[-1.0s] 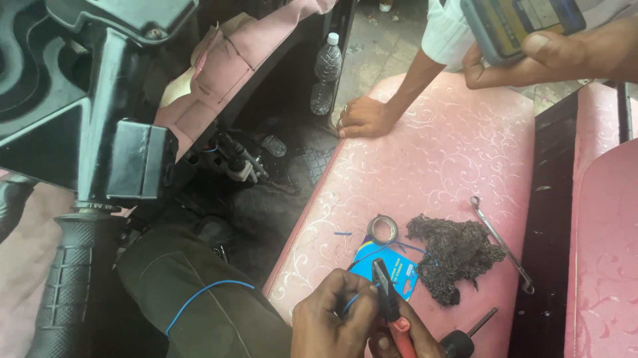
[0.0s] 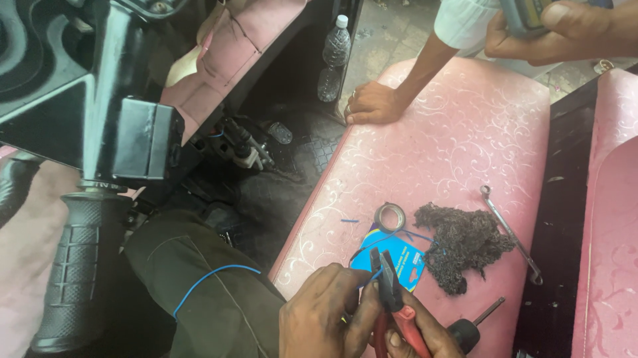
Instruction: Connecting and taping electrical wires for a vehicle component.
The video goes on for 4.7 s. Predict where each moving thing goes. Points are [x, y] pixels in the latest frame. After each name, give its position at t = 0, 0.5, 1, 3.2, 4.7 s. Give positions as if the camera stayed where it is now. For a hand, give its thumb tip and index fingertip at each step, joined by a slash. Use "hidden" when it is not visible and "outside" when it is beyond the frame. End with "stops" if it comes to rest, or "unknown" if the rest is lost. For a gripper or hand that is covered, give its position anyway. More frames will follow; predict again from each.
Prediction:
red-handled pliers: [397, 310] [401, 302] [402, 306] hidden [437, 252]
left hand: [372, 289]/[365, 280] [375, 284]/[369, 271] [377, 280]/[372, 280] [298, 288]/[299, 313] [334, 270]/[340, 274]

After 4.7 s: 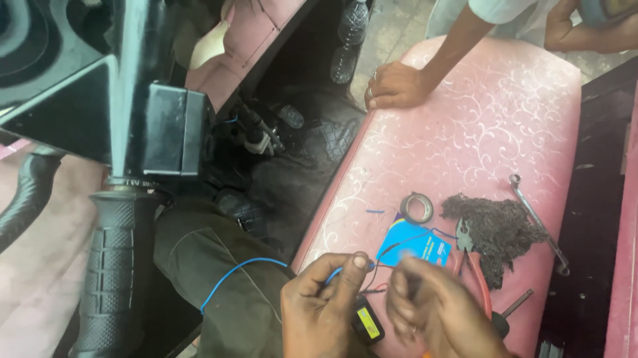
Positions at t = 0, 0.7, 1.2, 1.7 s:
long blue wire: [269, 261] [282, 257] [281, 251] [247, 263]
left hand: [362, 263]/[366, 267] [358, 257]/[365, 265] [343, 253]/[350, 261] [310, 253]/[293, 224]
right hand: [415, 263]/[401, 269] [408, 277]/[415, 244] [405, 261]/[405, 267] [429, 272]/[426, 249]

